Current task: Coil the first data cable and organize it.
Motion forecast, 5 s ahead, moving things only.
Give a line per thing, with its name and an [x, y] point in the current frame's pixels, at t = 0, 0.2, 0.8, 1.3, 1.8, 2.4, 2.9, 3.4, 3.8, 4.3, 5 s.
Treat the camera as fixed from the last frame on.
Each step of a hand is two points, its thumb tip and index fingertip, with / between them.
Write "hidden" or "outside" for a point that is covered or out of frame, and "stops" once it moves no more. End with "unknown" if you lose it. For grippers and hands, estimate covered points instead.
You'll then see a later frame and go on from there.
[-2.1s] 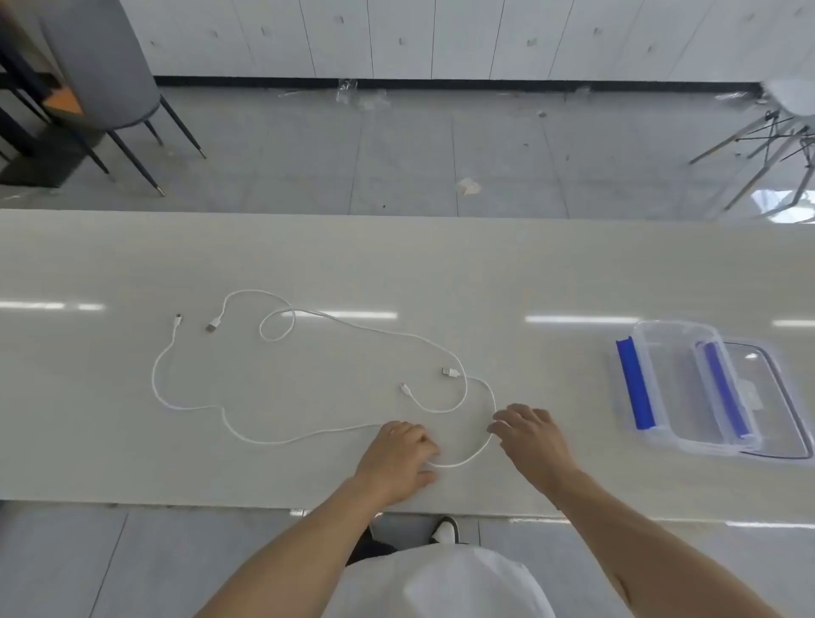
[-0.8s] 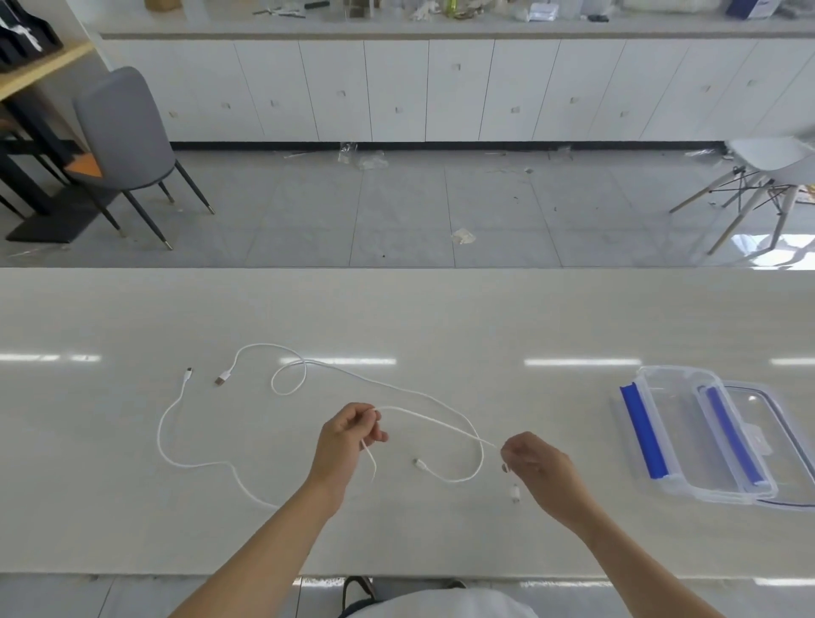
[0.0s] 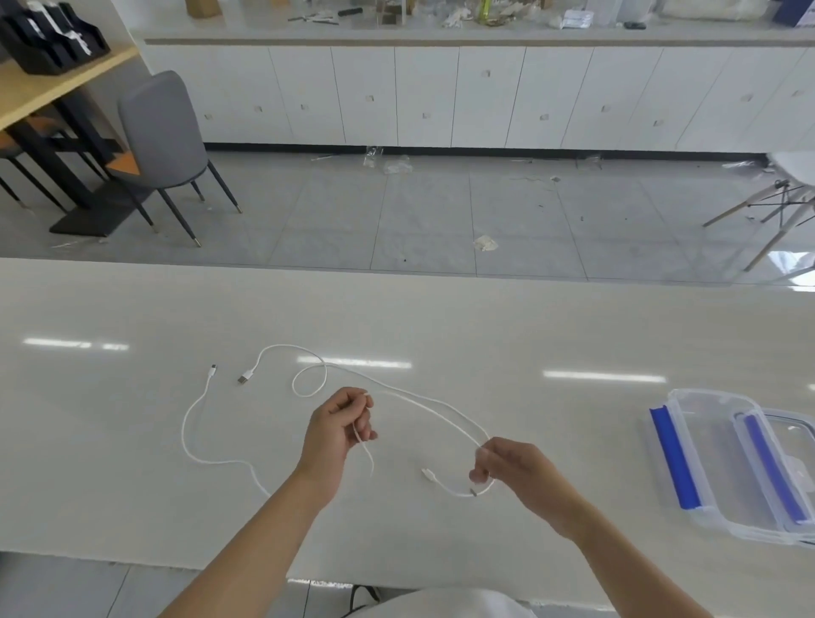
white USB data cable: [367, 449] [358, 443] [445, 460] [435, 467] [432, 438] [461, 430] [430, 471] [470, 405] [457, 418] [436, 458] [469, 390]
left hand: [361, 402]/[370, 407] [347, 392]/[358, 395] [420, 468]/[435, 480] [418, 458]/[423, 468] [415, 409]/[416, 422] [445, 450]/[446, 468] [423, 448]/[415, 452] [448, 433]/[451, 457] [435, 444]/[431, 459] [418, 417]/[409, 430] [444, 441]/[443, 457]
right hand: [481, 453]/[480, 477] [487, 467]/[474, 470] [494, 399]/[486, 389] [471, 458]/[453, 467] [435, 460]/[412, 458] [452, 419]/[440, 394] [434, 488]/[416, 501] [465, 396]/[447, 378] [447, 431]/[444, 448] [431, 462]/[412, 486] [456, 395]/[441, 381]

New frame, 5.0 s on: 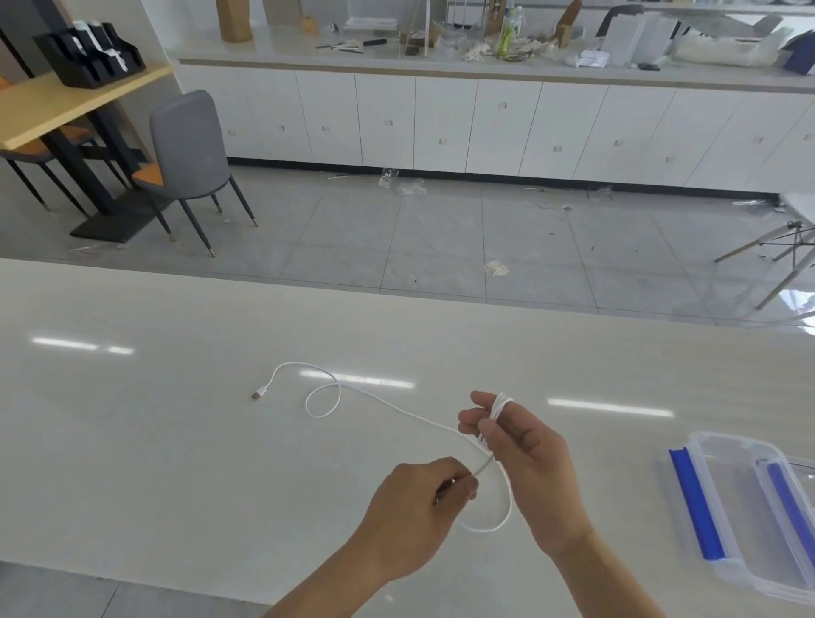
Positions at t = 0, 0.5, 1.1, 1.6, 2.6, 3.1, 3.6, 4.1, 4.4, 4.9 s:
white USB data cable: [490, 423] [454, 494] [487, 418] [468, 448] [451, 492] [457, 477] [449, 474] [430, 472] [434, 476] [439, 497]
left hand: [468, 477]/[467, 494] [432, 456]/[425, 462] [465, 441]/[475, 466] [448, 476]/[446, 494] [455, 449]/[464, 450] [456, 494]/[480, 459] [453, 480]/[462, 471] [435, 471]/[440, 478] [428, 472]/[439, 478] [436, 501]/[433, 473]
right hand: [481, 429]/[467, 415] [455, 503]/[446, 524] [486, 415]/[469, 385] [463, 460]/[468, 480] [477, 468]/[477, 498] [475, 455]/[473, 485] [453, 470]/[454, 501] [438, 472]/[440, 505] [442, 464]/[435, 481] [443, 474]/[441, 495]

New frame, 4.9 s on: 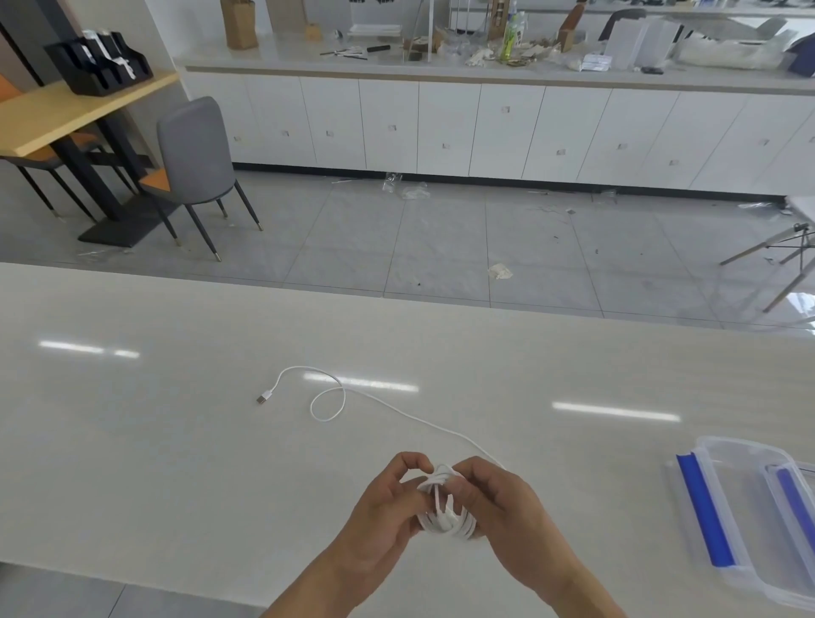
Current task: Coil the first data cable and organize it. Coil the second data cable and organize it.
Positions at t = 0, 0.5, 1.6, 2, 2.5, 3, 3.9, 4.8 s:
white USB data cable: [444, 502] [452, 504] [452, 495] [436, 511] [474, 545] [598, 544] [621, 498] [617, 499]
left hand: [442, 506]/[438, 477] [466, 542]/[457, 494] [420, 470]/[417, 470] [405, 480]/[401, 480] [456, 525]/[459, 520] [575, 531]/[577, 526] [600, 479]/[603, 482] [490, 505]/[498, 501]
right hand: [448, 479]/[446, 500] [458, 481]/[459, 502] [465, 477]/[452, 489] [450, 495]/[433, 500] [493, 553]/[483, 541] [614, 559]/[608, 548] [632, 499]/[636, 491] [588, 550]/[582, 527]

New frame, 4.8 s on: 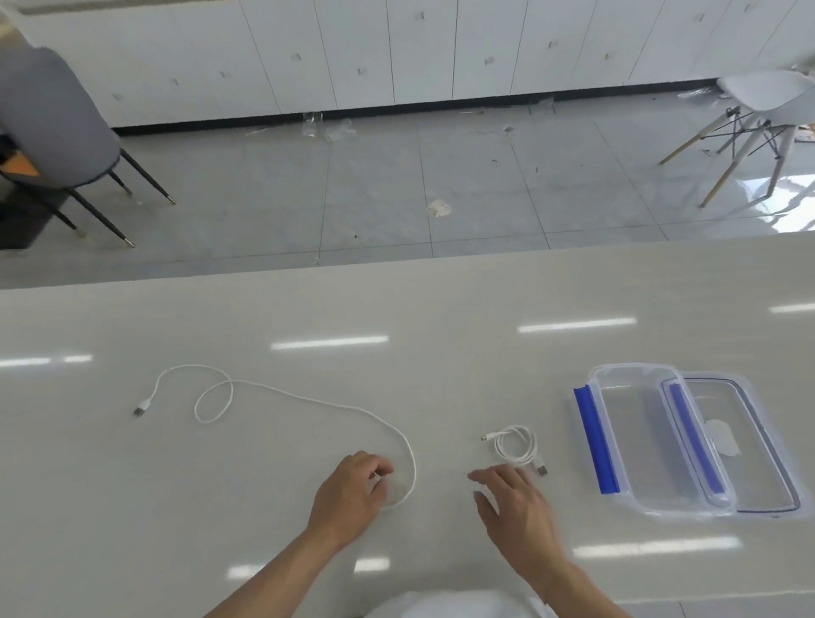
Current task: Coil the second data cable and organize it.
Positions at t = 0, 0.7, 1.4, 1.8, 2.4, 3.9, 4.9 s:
white USB data cable: [280, 391] [280, 391] [263, 399] [259, 418] [365, 451] [376, 456] [364, 496]
left hand: [383, 478]/[393, 472] [351, 496]/[354, 493] [338, 460]/[361, 444] [351, 491]/[354, 527] [341, 436]/[315, 448] [328, 450]/[335, 471] [331, 447]/[304, 462]
right hand: [480, 505]/[473, 484] [356, 513]/[352, 501] [344, 459]/[334, 462] [358, 425]/[345, 434] [345, 501]/[331, 520] [352, 450]/[335, 462] [334, 496]/[318, 512]

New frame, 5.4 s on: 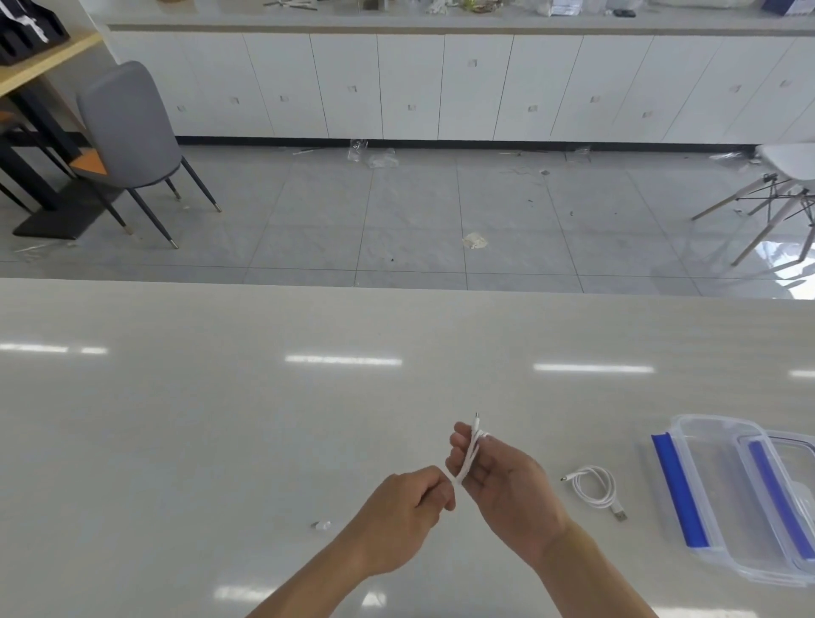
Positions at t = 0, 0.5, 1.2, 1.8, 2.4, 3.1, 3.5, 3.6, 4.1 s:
white USB data cable: [469, 456] [467, 481] [463, 470] [463, 490] [463, 486] [462, 458] [453, 471] [454, 474] [443, 487]
left hand: [447, 485]/[449, 512] [439, 514]/[429, 533] [444, 479]/[443, 509] [439, 516]/[424, 540] [431, 462]/[428, 481] [436, 481]/[436, 486] [443, 466]/[440, 464] [445, 467]/[442, 458] [450, 496]/[446, 483]
right hand: [476, 442]/[451, 434] [462, 469]/[438, 478] [466, 469]/[444, 463] [454, 478]/[437, 489] [460, 483]/[442, 492] [477, 418]/[469, 437] [472, 431]/[474, 472] [473, 432]/[472, 475] [450, 460]/[449, 495]

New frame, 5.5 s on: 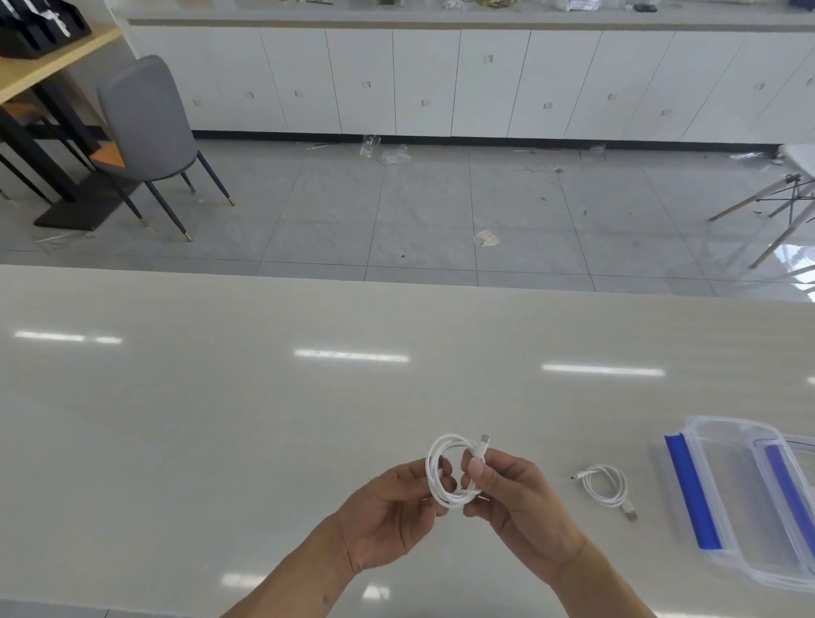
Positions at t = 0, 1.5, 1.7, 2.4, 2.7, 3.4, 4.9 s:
white USB data cable: [453, 470] [442, 496] [439, 493] [452, 494] [514, 497] [740, 511] [731, 449]
left hand: [448, 488]/[457, 477] [443, 514]/[455, 470] [445, 499]/[438, 478] [445, 476]/[439, 470] [510, 487]/[520, 476] [740, 516]/[731, 499] [714, 437]/[709, 434]
right hand: [465, 465]/[459, 477] [445, 490]/[440, 485] [441, 493]/[444, 487] [458, 507]/[443, 490] [517, 518]/[505, 509] [749, 513]/[732, 514] [734, 472]/[728, 469]

